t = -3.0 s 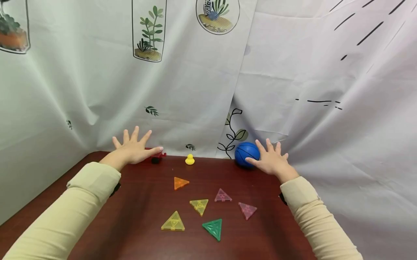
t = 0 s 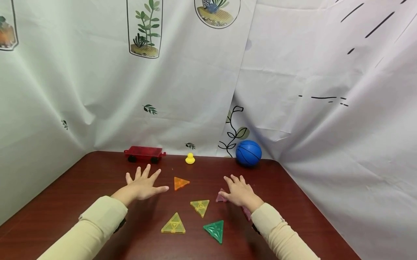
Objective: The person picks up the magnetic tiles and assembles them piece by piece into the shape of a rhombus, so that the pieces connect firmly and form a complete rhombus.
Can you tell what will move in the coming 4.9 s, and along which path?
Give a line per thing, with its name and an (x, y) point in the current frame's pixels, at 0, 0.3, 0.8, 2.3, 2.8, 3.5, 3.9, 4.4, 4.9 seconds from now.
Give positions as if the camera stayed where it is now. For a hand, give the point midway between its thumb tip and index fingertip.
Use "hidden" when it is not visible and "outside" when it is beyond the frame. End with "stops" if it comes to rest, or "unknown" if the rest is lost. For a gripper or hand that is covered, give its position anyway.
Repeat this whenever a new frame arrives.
yellow triangular magnetic tile: (173, 225) (173, 225) (173, 225) (175, 225) (175, 226) (176, 224) (177, 221) (182, 218) (188, 213)
right hand: (219, 188) (217, 190) (210, 194) (201, 209) (201, 211) stops

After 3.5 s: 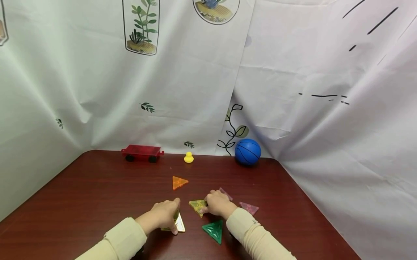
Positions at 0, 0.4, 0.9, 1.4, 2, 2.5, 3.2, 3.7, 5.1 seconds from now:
yellow triangular magnetic tile: (175, 224) (176, 221) (180, 218) (186, 213) (191, 209) (193, 208) (195, 207) (194, 205) (194, 204)
left hand: (174, 225) (176, 220) (180, 212) (184, 206) (188, 203) (188, 201) (190, 201) (178, 195) (168, 182)

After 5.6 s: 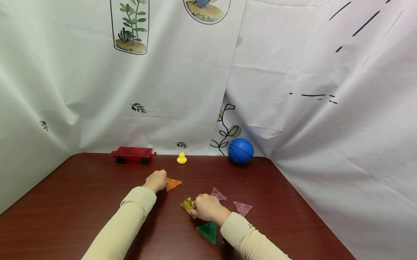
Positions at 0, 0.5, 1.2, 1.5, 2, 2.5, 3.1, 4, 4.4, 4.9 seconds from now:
orange triangular magnetic tile: (172, 184) (174, 184) (176, 184) (176, 183) (176, 183) (176, 184) (175, 185) (175, 185) (181, 187) (186, 190)
left hand: (162, 184) (166, 188) (167, 189) (165, 190) (167, 190) (166, 190) (168, 189) (166, 187) (172, 189) (178, 193)

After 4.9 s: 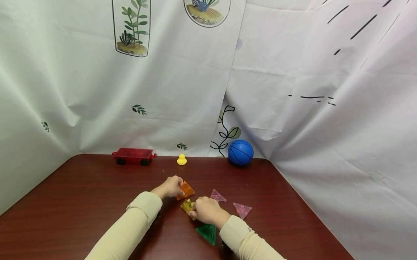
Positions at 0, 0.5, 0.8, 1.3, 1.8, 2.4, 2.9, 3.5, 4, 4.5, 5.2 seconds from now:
orange triangular magnetic tile: (186, 191) (189, 192) (190, 192) (192, 194) (192, 196) (192, 195) (194, 199) stops
left hand: (178, 194) (181, 195) (182, 196) (183, 198) (181, 202) (179, 202) (178, 203) (176, 203) (174, 203) (177, 206) (184, 216)
right hand: (188, 219) (189, 219) (189, 219) (189, 219) (189, 219) (190, 218) (190, 218) (191, 216) (201, 210) (211, 209) (223, 206)

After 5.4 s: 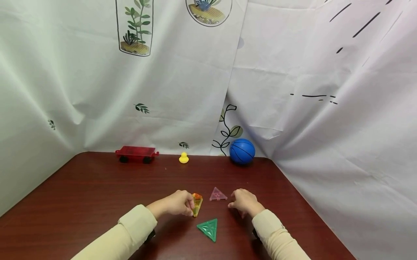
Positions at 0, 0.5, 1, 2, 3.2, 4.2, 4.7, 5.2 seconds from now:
pink triangular magnetic tile: hidden (239, 207) (241, 206) (239, 206) (226, 210) (222, 225) (220, 228) (220, 230)
left hand: (188, 216) (194, 221) (197, 224) stops
right hand: (227, 204) (238, 210) (242, 213) (239, 209) (224, 213) (222, 223) (218, 227) (219, 228)

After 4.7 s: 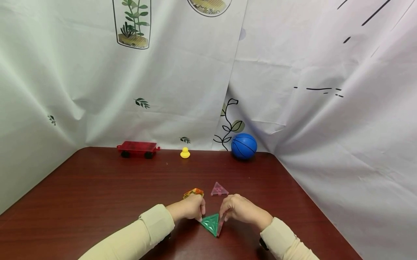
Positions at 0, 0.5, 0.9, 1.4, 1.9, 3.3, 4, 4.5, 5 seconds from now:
pink triangular magnetic tile: (219, 189) (219, 189) (219, 189) (219, 189) (219, 189) (216, 189) (215, 189) (221, 191) (216, 197)
left hand: (198, 221) (199, 222) (199, 221) (201, 220) (216, 238) stops
right hand: (219, 222) (220, 223) (219, 223) (220, 222) (220, 219) (213, 191) (213, 193) (218, 190) (213, 196)

